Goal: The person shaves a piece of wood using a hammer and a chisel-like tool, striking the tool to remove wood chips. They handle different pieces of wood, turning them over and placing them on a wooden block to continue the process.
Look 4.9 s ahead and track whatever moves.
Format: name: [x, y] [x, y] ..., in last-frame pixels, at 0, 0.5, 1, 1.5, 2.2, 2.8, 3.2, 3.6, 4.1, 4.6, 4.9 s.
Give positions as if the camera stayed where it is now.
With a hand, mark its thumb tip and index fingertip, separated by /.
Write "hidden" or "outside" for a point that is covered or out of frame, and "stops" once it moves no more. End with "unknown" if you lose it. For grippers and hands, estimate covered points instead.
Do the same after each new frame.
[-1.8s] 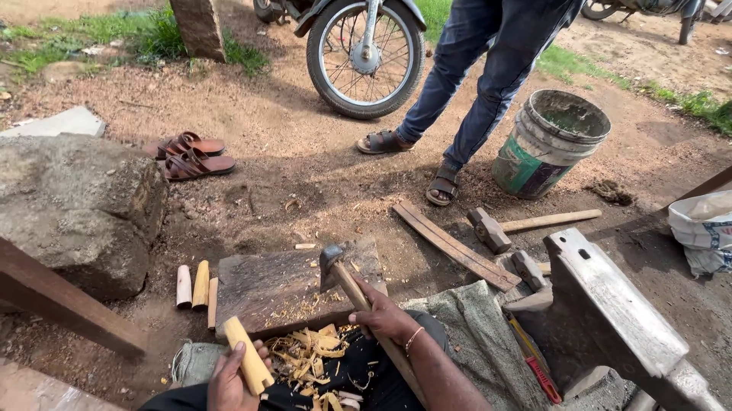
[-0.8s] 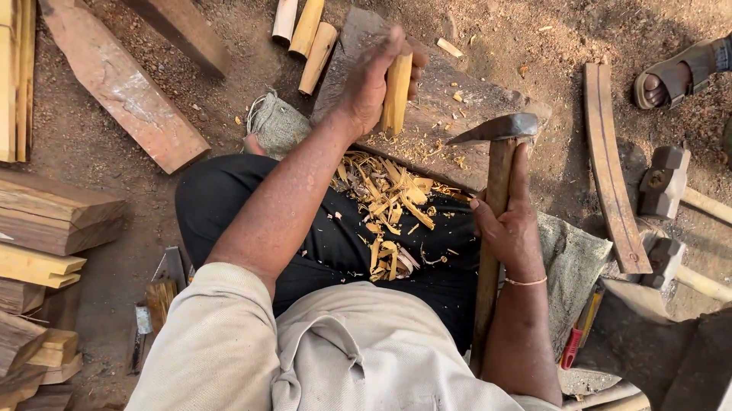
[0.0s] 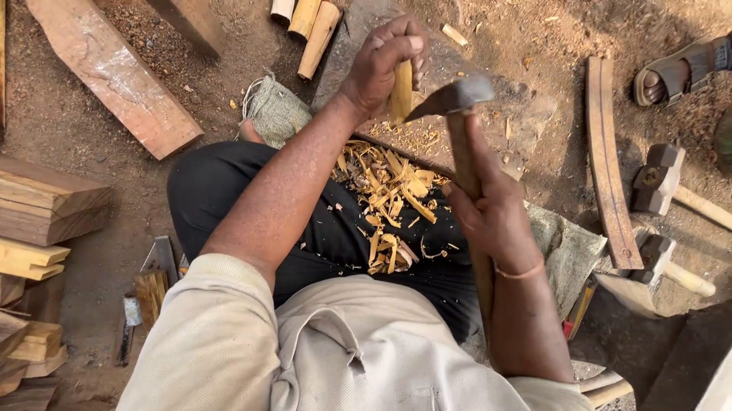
adze with steel head and wooden handle: [464, 158] [473, 147] [474, 142] [455, 155] [533, 153] [490, 142] [507, 149] [543, 156] [495, 161] [497, 155] [441, 169]
left hand: [421, 42]/[415, 56] [425, 44]/[420, 58] [420, 42]/[416, 55] [411, 30]/[406, 44] [425, 45]/[416, 60] [423, 48]/[414, 61] [421, 41]/[413, 56] [420, 41]/[415, 54] [421, 41]/[414, 54] [417, 31]/[410, 45] [419, 30]/[411, 46]
right hand: [458, 183]/[488, 110] [482, 176]/[536, 92] [475, 170]/[512, 96] [450, 181]/[469, 107] [491, 181]/[558, 100] [463, 174]/[502, 97] [471, 176]/[526, 92] [498, 183]/[570, 109] [471, 186]/[507, 115] [472, 178]/[512, 97] [434, 189]/[449, 127]

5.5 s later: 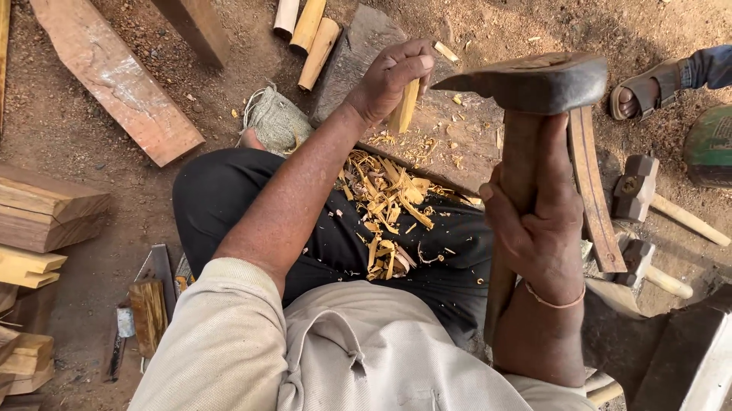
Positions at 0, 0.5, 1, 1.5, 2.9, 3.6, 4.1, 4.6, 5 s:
adze with steel head and wooden handle: [520, 162] [525, 161] [493, 165] [453, 168] [444, 164] [428, 181] [436, 177] [474, 228] [474, 228]
yellow wooden peg with notched end: [406, 98] [406, 98] [405, 94] [406, 93] [392, 83] [362, 73] [356, 74] [366, 76] [360, 85]
left hand: [430, 64]/[423, 79] [429, 61]/[423, 75] [426, 53]/[418, 68] [420, 43]/[419, 61] [398, 41]/[398, 62] [368, 38]/[364, 45] [346, 41]/[356, 53] [358, 37]/[368, 60] [350, 44]/[363, 70]
right hand: [486, 188]/[544, 113] [485, 186]/[543, 103] [474, 186]/[512, 116] [431, 185]/[455, 129] [432, 219]/[455, 172] [415, 221]/[430, 173] [414, 222]/[436, 168] [501, 221]/[597, 186] [583, 219]/outside

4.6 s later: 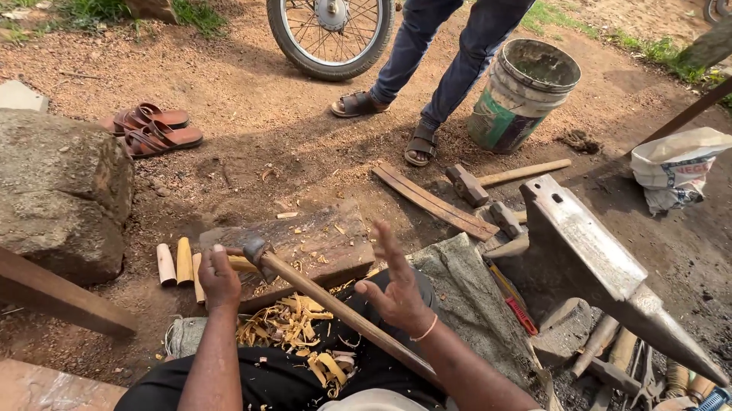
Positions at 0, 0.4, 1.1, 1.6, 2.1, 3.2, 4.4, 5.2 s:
adze with steel head and wooden handle: [326, 300] [326, 300] [326, 300] [315, 293] [331, 300] [319, 271] [313, 284] [331, 260]
yellow wooden peg with notched end: [239, 263] [236, 272] [236, 268] [242, 262] [236, 258] [257, 263] [255, 265] [247, 269]
left hand: [215, 248]/[235, 253] [209, 256]/[233, 261] [215, 250]/[240, 257] [221, 242]/[237, 248] [209, 237]/[223, 241] [250, 235]/[257, 244] [247, 239]/[254, 246] [234, 241]/[243, 249]
right hand: [347, 282]/[375, 220] [363, 247]/[418, 193] [332, 281]/[350, 230] [329, 327]/[321, 277] [568, 290]/[555, 268] [321, 308]/[290, 268] [316, 309]/[295, 268] [325, 295]/[306, 247]

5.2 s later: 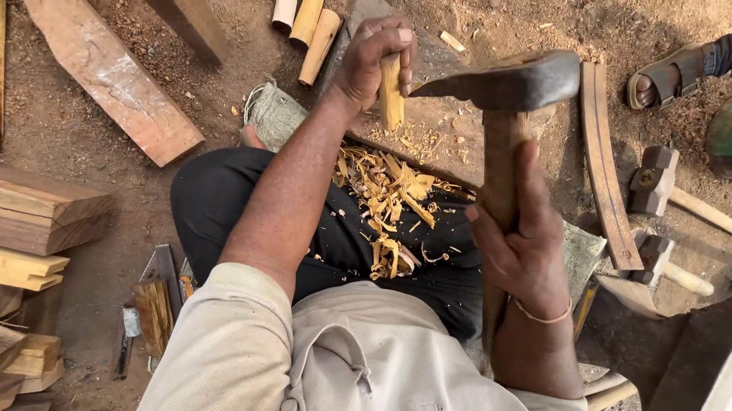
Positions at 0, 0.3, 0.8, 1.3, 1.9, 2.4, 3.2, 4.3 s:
adze with steel head and wooden handle: [501, 166] [472, 165] [462, 171] [489, 154] [433, 175] [453, 173] [469, 166] [522, 168]
yellow wooden peg with notched end: [391, 89] [396, 88] [394, 86] [396, 93] [391, 91] [403, 81] [395, 92] [398, 91]
left hand: [406, 40]/[405, 58] [411, 27]/[406, 60] [404, 14]/[400, 54] [423, 41]/[417, 71] [407, 29]/[408, 55] [402, 7]/[421, 43] [416, 43]/[415, 58] [413, 42]/[409, 57]
right hand: [475, 206]/[525, 143] [460, 203]/[490, 140] [448, 207]/[474, 149] [471, 196]/[526, 131] [433, 208]/[441, 146] [442, 203]/[469, 151] [454, 213]/[485, 150] [484, 225]/[530, 160]

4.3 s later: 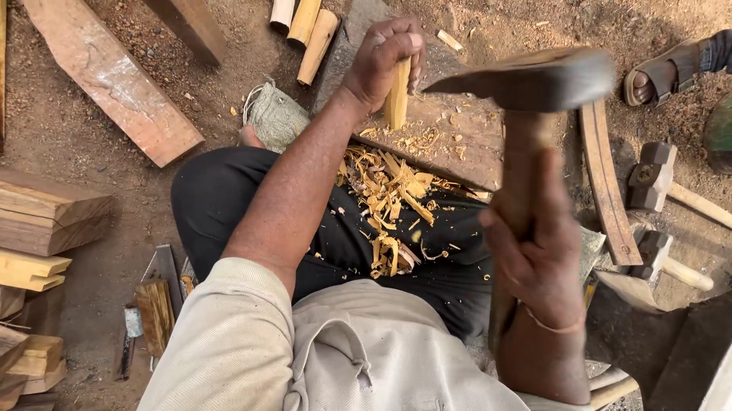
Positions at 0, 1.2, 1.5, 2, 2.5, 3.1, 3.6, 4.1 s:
adze with steel head and wooden handle: [520, 166] [435, 165] [481, 153] [494, 151] [471, 159] [439, 166] [481, 182] [486, 165]
yellow wooden peg with notched end: [398, 90] [401, 85] [393, 82] [393, 90] [392, 85] [392, 79] [403, 74] [416, 82]
left hand: [413, 42]/[409, 57] [414, 40]/[413, 53] [407, 29]/[404, 45] [412, 38]/[409, 61] [405, 30]/[403, 53] [408, 18]/[405, 47] [414, 39]/[406, 10] [435, 49]/[436, 46]
right hand: [484, 222]/[530, 157] [429, 197]/[447, 136] [464, 193]/[509, 131] [481, 194]/[537, 130] [460, 198]/[497, 141] [428, 197]/[447, 138] [464, 208]/[503, 157] [467, 203]/[498, 141]

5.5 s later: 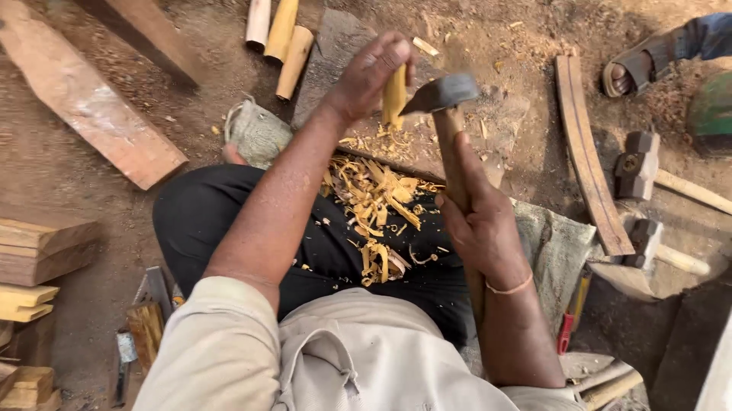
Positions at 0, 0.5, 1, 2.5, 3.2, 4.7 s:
adze with steel head and wooden handle: [453, 163] [456, 167] [490, 158] [458, 171] [431, 150] [415, 139]
yellow wooden peg with notched end: [395, 91] [383, 97] [376, 95] outside outside outside
left hand: [407, 52]/[411, 68] [405, 50]/[410, 60] [393, 49]/[397, 67] outside [380, 182]/[384, 143] [333, 211]/[338, 178]
right hand: [444, 201]/[464, 140] [440, 210]/[460, 147] [465, 202]/[499, 138] [442, 194]/[476, 137] [430, 179]/[450, 117] [403, 171]/[436, 115]

